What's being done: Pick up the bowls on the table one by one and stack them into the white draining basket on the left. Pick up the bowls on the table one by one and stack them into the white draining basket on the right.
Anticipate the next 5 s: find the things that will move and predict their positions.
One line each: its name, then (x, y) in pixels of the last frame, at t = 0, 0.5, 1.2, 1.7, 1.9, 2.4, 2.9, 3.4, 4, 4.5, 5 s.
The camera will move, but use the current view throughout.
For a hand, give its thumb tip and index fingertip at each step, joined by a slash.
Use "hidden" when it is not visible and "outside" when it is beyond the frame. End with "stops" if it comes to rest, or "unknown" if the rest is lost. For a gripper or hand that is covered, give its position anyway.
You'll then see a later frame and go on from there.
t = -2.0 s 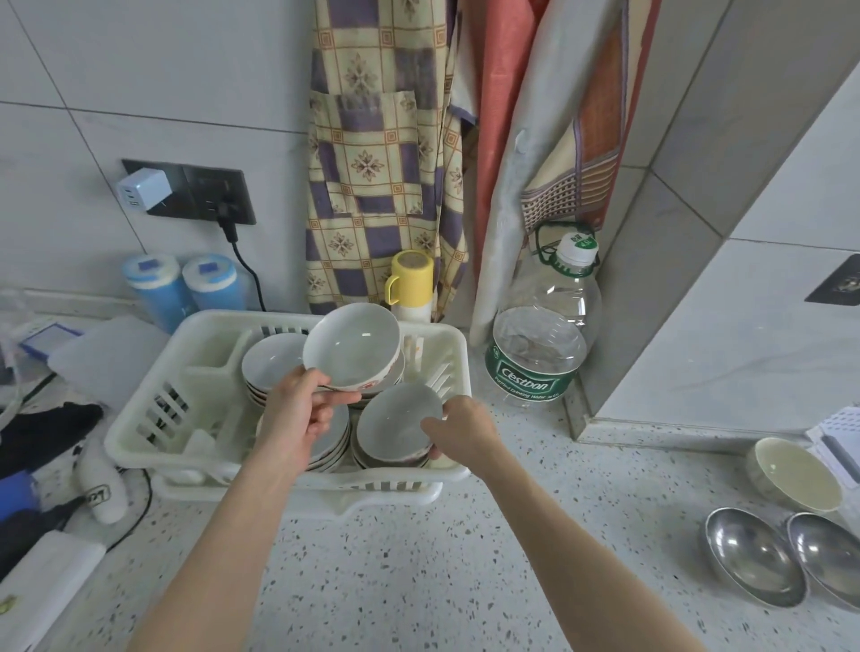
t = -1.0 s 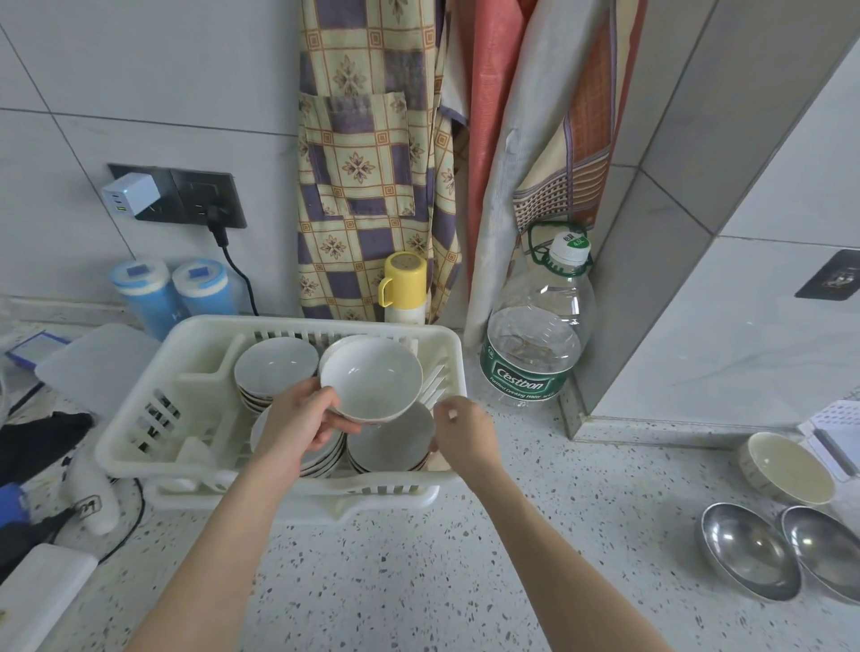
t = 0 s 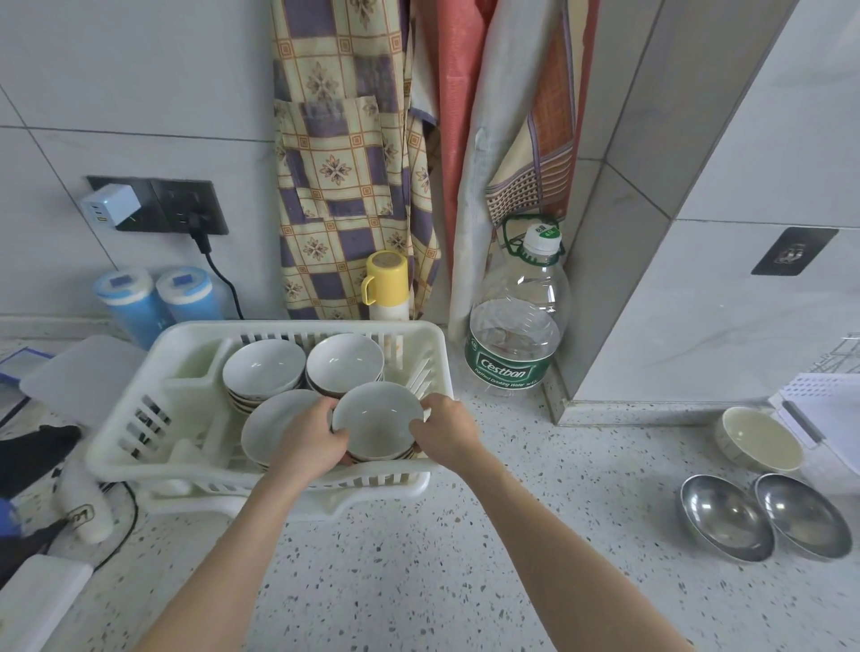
plain white ceramic bowl: hidden hidden outside outside outside outside outside outside outside outside (856, 398)
white bowl with gray print: hidden hidden outside outside outside outside outside outside outside outside (845, 410)
left hand: (338, 429)/(348, 408) (333, 418)/(323, 403) (600, 486)/(601, 496) (841, 515)/(838, 522) outside outside outside outside outside (859, 446)/(854, 440) (834, 426)/(826, 416)
right hand: (421, 425)/(417, 412) (431, 419)/(429, 395) (693, 496)/(676, 471) outside outside outside outside outside outside outside outside

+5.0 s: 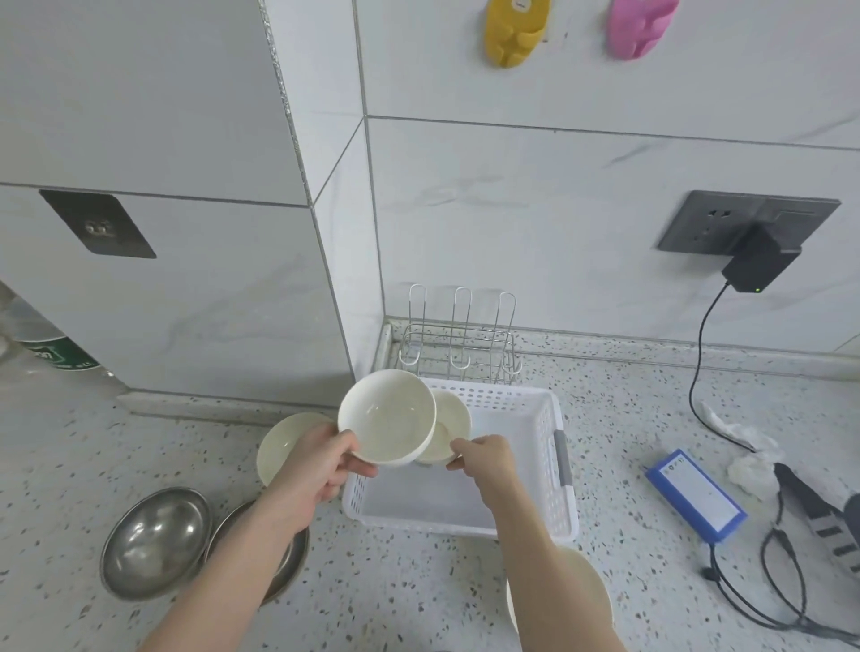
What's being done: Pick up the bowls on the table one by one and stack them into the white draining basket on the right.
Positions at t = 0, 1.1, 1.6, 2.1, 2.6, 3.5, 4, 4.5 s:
plain white ceramic bowl: (387, 417) (429, 415) (428, 417) (424, 416) (416, 413) (406, 413) stops
white bowl with gray print: (446, 428) (429, 456) (427, 460) (423, 458) (413, 456) (416, 443) stops
cream striped bowl: (580, 586) (580, 586) (580, 586) (580, 586) (580, 586) (580, 586) (580, 586) (564, 592)
left hand: (348, 448)/(361, 435) (395, 420)/(398, 398) (395, 424)/(397, 419) (390, 420)/(389, 432) (387, 408)/(384, 423) (269, 455)/(249, 445) (270, 467)/(262, 476) (251, 458)/(265, 459)
right hand: (459, 452)/(466, 463) (462, 426)/(464, 413) (460, 423)/(469, 411) (457, 430)/(450, 440) (445, 427)/(436, 439) (429, 482)/(424, 478) (442, 535)/(440, 518) outside/(527, 649)

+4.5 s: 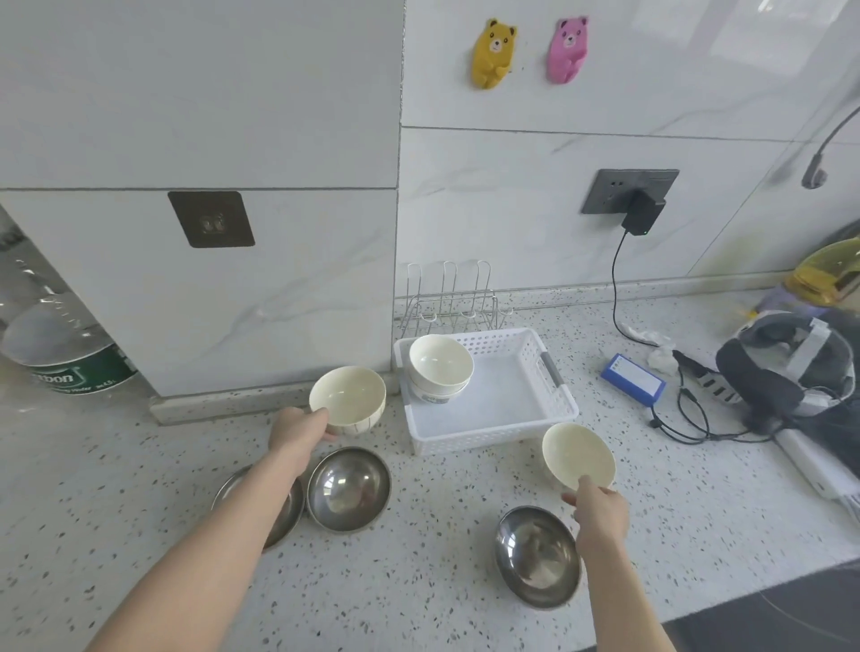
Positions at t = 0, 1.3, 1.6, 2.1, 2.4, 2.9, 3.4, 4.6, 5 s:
cream striped bowl: (348, 401) (451, 365) (451, 357) (459, 352) (473, 352) (506, 355) (519, 350) (509, 355) (508, 357)
cream striped bowl: (578, 457) (541, 369) (505, 368) (493, 370) (498, 369) hidden hidden (508, 386) (508, 386)
left hand: (319, 423)/(329, 423) (428, 390)/(438, 396) (429, 377)/(439, 384) (441, 371)/(448, 376) (454, 369)/(465, 373) (481, 369)/(493, 381) (505, 353)/(484, 349) (500, 370)/(500, 384) (413, 405)/(422, 413)
right hand: (584, 483)/(572, 487) (578, 382)/(577, 379) (534, 374)/(533, 378) (521, 385)/(518, 379) (525, 379)/(519, 386) (539, 346)/(529, 356) (548, 360)/(543, 355) (537, 355)/(534, 363) (536, 384)/(527, 386)

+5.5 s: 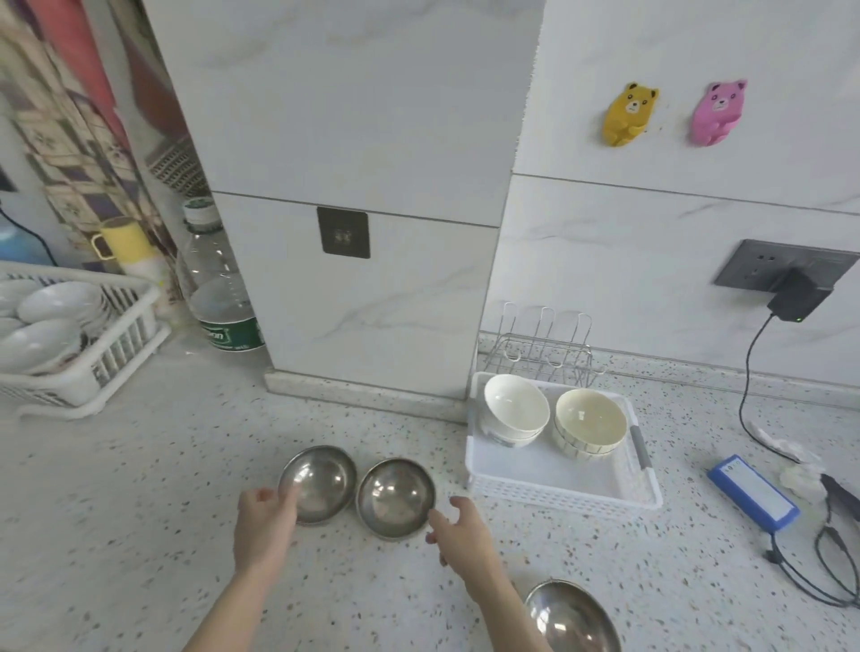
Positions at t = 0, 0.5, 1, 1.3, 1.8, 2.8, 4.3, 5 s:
stainless steel bowl: (318, 484) (314, 482) (387, 437) (454, 442) (495, 437) (514, 456) stops
stainless steel bowl: (395, 497) (392, 495) (521, 444) (596, 465) (602, 471) (592, 476) stops
left hand: (294, 476)/(278, 497) (290, 504)/(277, 480) (363, 446)/(357, 433) (426, 444)/(431, 440) (471, 434)/(475, 453) (487, 441)/(484, 453) (486, 458)/(487, 436) (522, 611)/(536, 611)
right hand: (434, 509)/(449, 493) (419, 527)/(433, 484) (556, 464)/(567, 436) (641, 454)/(630, 474) (649, 454)/(642, 462) (604, 449)/(610, 436) (546, 461)/(540, 448) (608, 586)/(599, 568)

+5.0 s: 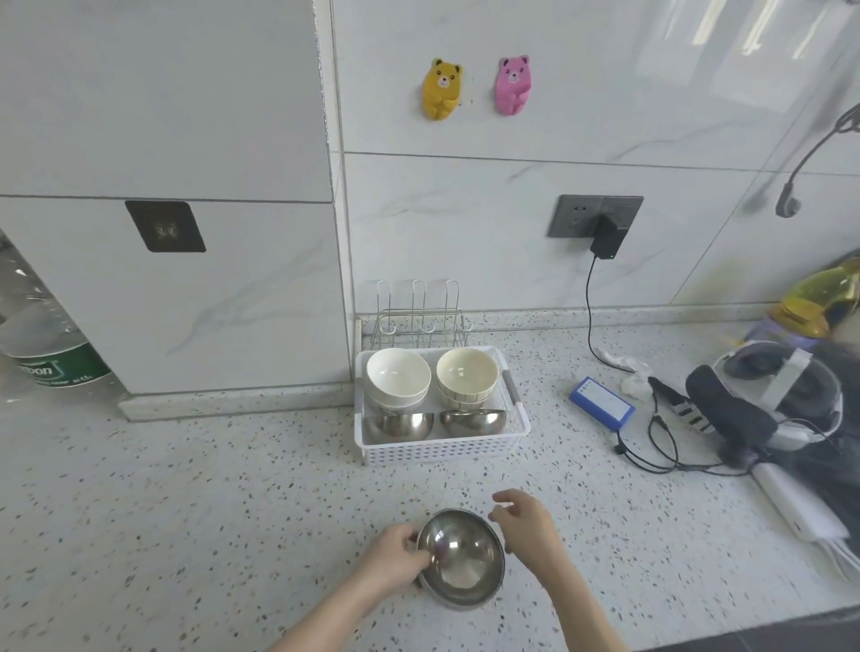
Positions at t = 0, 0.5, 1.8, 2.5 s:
stainless steel bowl: (460, 558) (431, 458) (405, 388) (403, 407)
left hand: (427, 554)/(438, 550) (397, 466)/(401, 476) (393, 372)/(381, 376) (378, 412)/(380, 399)
right hand: (497, 508)/(491, 496) (457, 470)/(454, 428) (417, 357)/(423, 386) (417, 396)/(420, 388)

